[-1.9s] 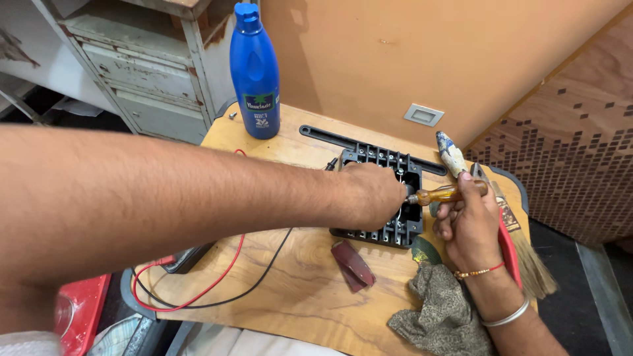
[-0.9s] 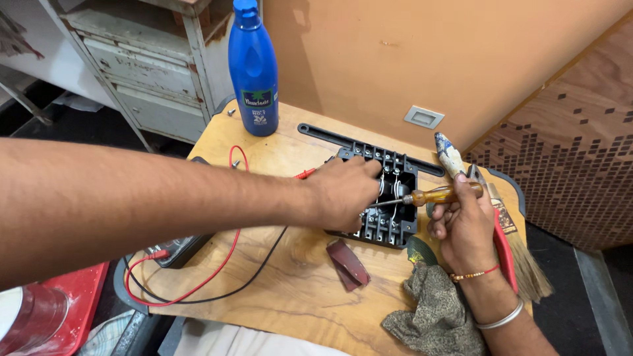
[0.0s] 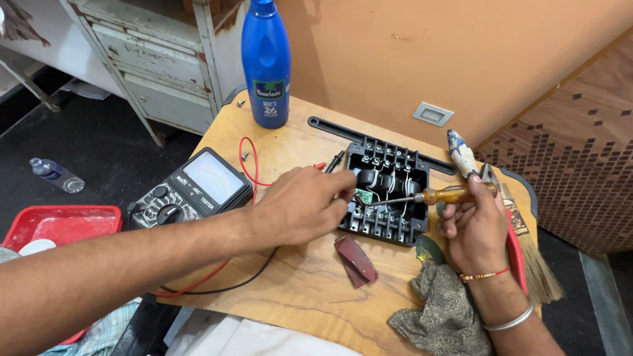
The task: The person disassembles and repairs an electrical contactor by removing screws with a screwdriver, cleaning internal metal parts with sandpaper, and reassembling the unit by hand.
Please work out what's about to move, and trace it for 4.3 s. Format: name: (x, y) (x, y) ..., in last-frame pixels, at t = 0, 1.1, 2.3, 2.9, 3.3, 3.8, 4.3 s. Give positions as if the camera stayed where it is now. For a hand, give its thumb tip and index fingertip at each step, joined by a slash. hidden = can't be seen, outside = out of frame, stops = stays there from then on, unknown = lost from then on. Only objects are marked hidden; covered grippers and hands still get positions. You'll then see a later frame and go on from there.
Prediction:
left hand: (338, 202)/(340, 201) (364, 266)/(347, 231) (350, 234)/(347, 201) (351, 237)/(350, 204) (350, 239)/(350, 214) (351, 231)/(344, 218) (357, 245)/(348, 231)
right hand: (477, 179)/(467, 182) (476, 179)/(465, 184) (477, 196)/(466, 191) (476, 203)/(457, 193) (471, 197)/(451, 183) stops

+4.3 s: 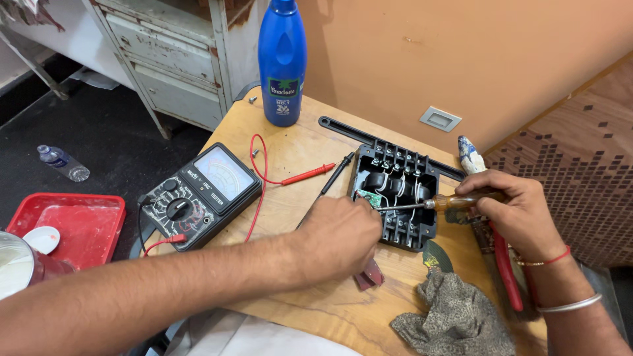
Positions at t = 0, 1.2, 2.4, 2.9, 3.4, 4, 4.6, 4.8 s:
amber-handled screwdriver: (446, 203) (460, 198) (446, 174) (438, 175) (434, 173) (428, 170) stops
left hand: (367, 248)/(358, 233) (360, 236)/(360, 208) (360, 231)/(364, 198) stops
right hand: (482, 205)/(464, 191) (503, 196)/(489, 185) (474, 169)/(503, 142) (460, 170)/(491, 137) (459, 169)/(487, 135) (445, 164)/(476, 125) stops

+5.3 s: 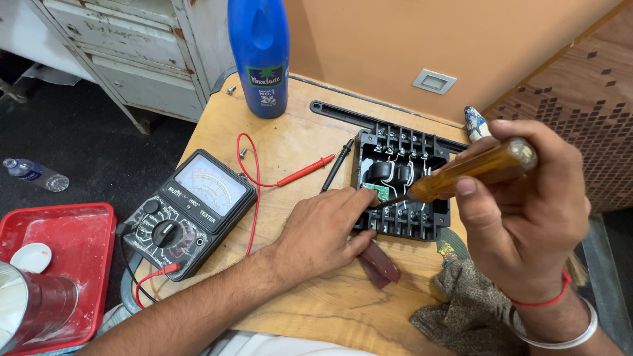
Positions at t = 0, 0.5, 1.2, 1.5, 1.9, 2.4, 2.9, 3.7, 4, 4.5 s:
amber-handled screwdriver: (447, 180) (450, 181) (447, 182) (441, 185) (442, 183) (451, 185) (461, 193) (475, 205) (469, 219) (512, 176)
small metal terminal screw with washer: hidden hidden hidden hidden hidden hidden (354, 202) (417, 189) (410, 192) (398, 176)
left hand: (370, 237)/(370, 199) (368, 236)/(369, 199) (367, 237)/(367, 198) (367, 237)/(368, 201) (367, 237)/(368, 201) (368, 238)/(367, 195) (310, 145)/(372, 185) (401, 188)/(411, 190) (402, 184)/(405, 196) (391, 179)/(396, 177)
right hand: (468, 170)/(504, 124) (471, 171)/(507, 131) (467, 172)/(505, 131) (464, 174)/(499, 130) (462, 172)/(500, 133) (481, 171)/(517, 132) (595, 199)/(573, 187) (417, 202)/(448, 175) (412, 203)/(448, 176) (485, 149)/(497, 132)

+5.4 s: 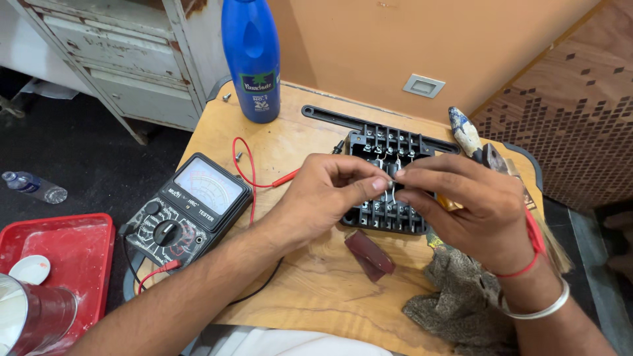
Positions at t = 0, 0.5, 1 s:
amber-handled screwdriver: (450, 203) (441, 199) (461, 247)
small metal terminal screw with washer: (394, 183) (388, 189) (367, 203)
left hand: (382, 185)/(386, 185) (382, 191)/(385, 188) (355, 236)/(352, 194)
right hand: (401, 192)/(408, 176) (394, 197)/(395, 183) (373, 207)/(373, 196)

